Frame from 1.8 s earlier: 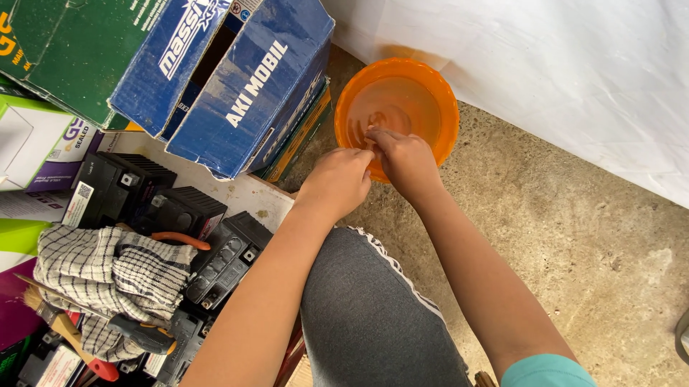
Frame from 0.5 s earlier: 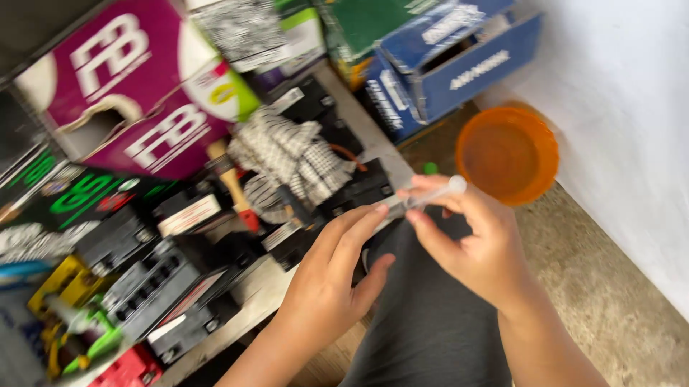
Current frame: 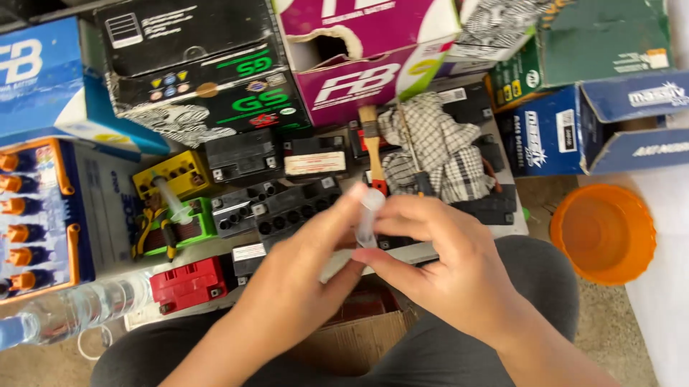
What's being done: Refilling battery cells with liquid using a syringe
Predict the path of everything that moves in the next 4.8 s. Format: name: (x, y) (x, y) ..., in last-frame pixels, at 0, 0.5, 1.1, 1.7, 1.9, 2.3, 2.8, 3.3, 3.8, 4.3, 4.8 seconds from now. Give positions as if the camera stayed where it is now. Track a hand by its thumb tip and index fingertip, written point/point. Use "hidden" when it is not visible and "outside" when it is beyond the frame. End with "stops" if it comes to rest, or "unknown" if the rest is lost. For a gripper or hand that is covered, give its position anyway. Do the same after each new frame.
clear plastic syringe: (368, 218) (211, 152) (212, 159) (215, 167) (231, 174) (247, 179) (269, 183) (304, 188) (308, 190) (302, 186) (303, 184)
black battery with six open cell holes: (299, 211) (299, 211) (300, 223) (300, 221) (301, 219) (304, 217) (305, 214) (305, 209) (306, 209) (306, 207) (287, 200)
left hand: (360, 261)/(358, 189) (249, 185)/(144, 112) (250, 192)/(144, 126) (253, 203)/(163, 135) (265, 206)/(189, 143) (280, 206)/(210, 158) (290, 205)/(248, 174) (306, 214)/(302, 189) (299, 210)/(313, 194) (311, 226)/(255, 165) (297, 245)/(272, 142)
right hand: (360, 261)/(380, 211) (311, 175)/(304, 135) (314, 244)/(307, 186) (316, 241)/(309, 186) (315, 237)/(308, 183) (319, 237)/(313, 181) (318, 237)/(313, 180) (320, 229)/(311, 181) (326, 224)/(313, 181) (323, 244)/(320, 172) (312, 219)/(321, 132)

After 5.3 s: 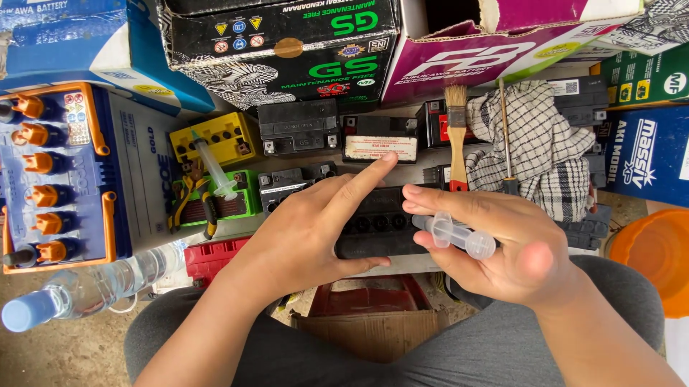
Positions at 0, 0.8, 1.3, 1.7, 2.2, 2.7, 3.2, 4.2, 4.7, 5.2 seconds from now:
clear plastic syringe: (452, 232) (448, 229) (444, 228) (440, 227) (441, 231) (435, 229) hidden hidden (433, 231) (484, 201)
black battery with six open cell holes: (372, 221) (381, 221) (381, 221) (382, 221) (384, 220) (383, 221) (384, 221) (383, 222) (383, 222) (389, 223)
left hand: (384, 267)/(387, 158) (368, 268)/(377, 147) (366, 270)/(379, 151) (368, 270)/(378, 150) (364, 269)/(381, 157) (363, 270)/(381, 156) (360, 270)/(381, 155) (365, 266)/(386, 175) (378, 267)/(384, 183) (379, 268)/(384, 185)
right hand: (429, 237)/(424, 194) (434, 243)/(474, 226) (435, 240)/(463, 222) (428, 235)/(452, 225) (425, 236)/(449, 228) (424, 231)/(445, 216) (423, 232)/(439, 220) (420, 232)/(424, 219) (413, 228)/(430, 206) (483, 200)/(521, 164)

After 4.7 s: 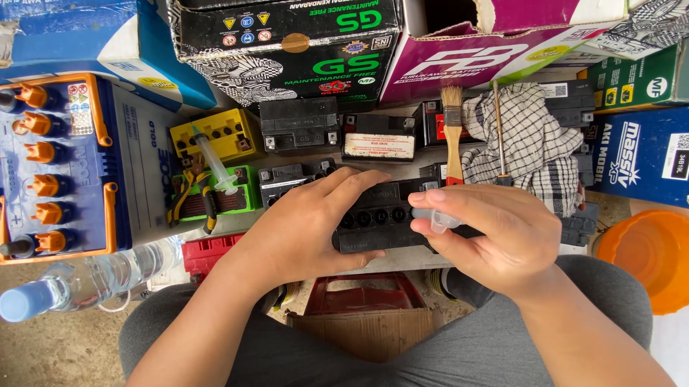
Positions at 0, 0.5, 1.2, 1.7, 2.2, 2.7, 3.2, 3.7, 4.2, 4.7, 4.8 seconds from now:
clear plastic syringe: (437, 218) (486, 188) (565, 289) outside outside (669, 277) (660, 266) (658, 265) (649, 266) stops
left hand: (381, 258)/(387, 176) (382, 259)/(387, 178) (376, 273)/(343, 174) (522, 372)/(548, 359) outside (650, 301)/(653, 283) (634, 287)/(647, 274) (630, 290)/(649, 274) (614, 286)/(630, 271) (620, 281)/(630, 270) (624, 281)/(632, 271)
right hand: (416, 218)/(433, 196) (484, 190)/(520, 154) (526, 290)/(519, 280) (671, 320)/(679, 313) outside (642, 277)/(661, 270) (638, 271)/(648, 263) (642, 274)/(647, 265) (640, 274)/(645, 267) (629, 270)/(635, 264) (631, 270)/(635, 264)

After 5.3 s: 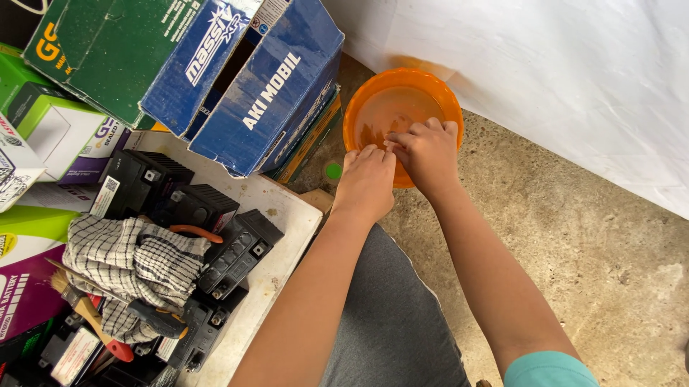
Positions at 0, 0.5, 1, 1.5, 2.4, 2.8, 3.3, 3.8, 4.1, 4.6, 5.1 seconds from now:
clear plastic syringe: (389, 146) (390, 147) (337, 206) outside outside outside outside outside outside outside outside
left hand: (381, 179)/(390, 161) (379, 181)/(386, 171) (340, 250)/(346, 221) outside outside outside outside outside outside outside outside
right hand: (396, 152)/(392, 141) (398, 147)/(394, 137) (341, 197)/(328, 182) outside outside outside outside outside outside outside outside

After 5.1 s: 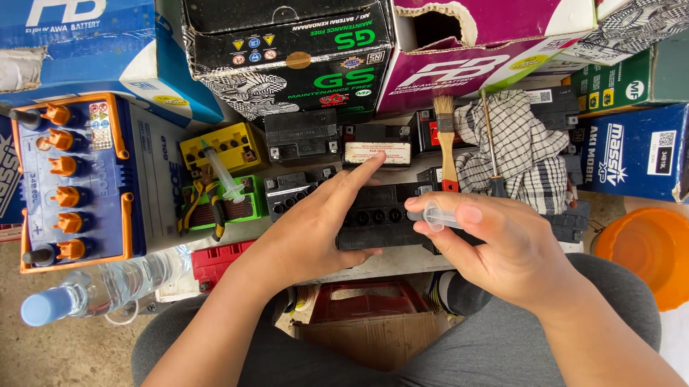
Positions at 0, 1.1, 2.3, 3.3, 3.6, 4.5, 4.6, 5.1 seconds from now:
right hand: (430, 230)/(459, 208) (425, 230)/(472, 201) (413, 226)/(441, 198) (453, 271)/(464, 132) (489, 218)/(441, 131) (451, 203)/(424, 145) (453, 202)/(423, 146) (441, 204)/(420, 150)

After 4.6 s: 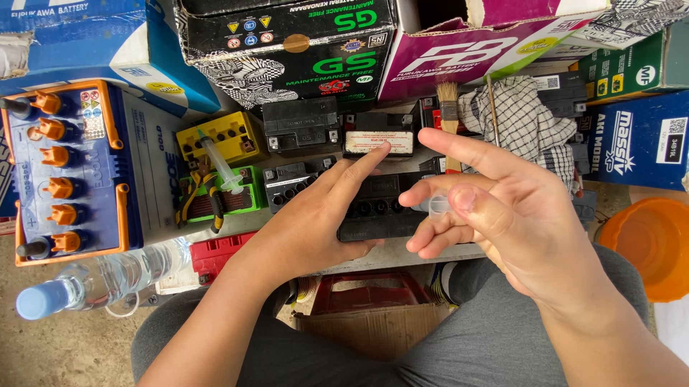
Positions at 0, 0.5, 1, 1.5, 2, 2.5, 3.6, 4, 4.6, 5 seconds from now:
clear plastic syringe: (438, 205) (435, 206) (430, 205) (429, 205) (435, 204) (440, 207) (445, 200) (493, 163) (513, 139) (516, 144)
left hand: (380, 250)/(384, 147) (380, 249)/(383, 147) (381, 250)/(383, 147) (381, 250)/(384, 146) (378, 248)/(384, 148) (379, 249)/(383, 147) (379, 249)/(384, 151) (380, 251)/(389, 161) (382, 253)/(396, 170) (386, 250)/(385, 153)
right hand: (455, 190)/(424, 133) (442, 193)/(421, 138) (439, 195)/(418, 141) (434, 196)/(418, 134) (424, 235)/(430, 124) (428, 218)/(418, 199) (430, 202)/(427, 191) (479, 161)/(482, 143) (499, 137)/(507, 118) (501, 151)/(520, 106)

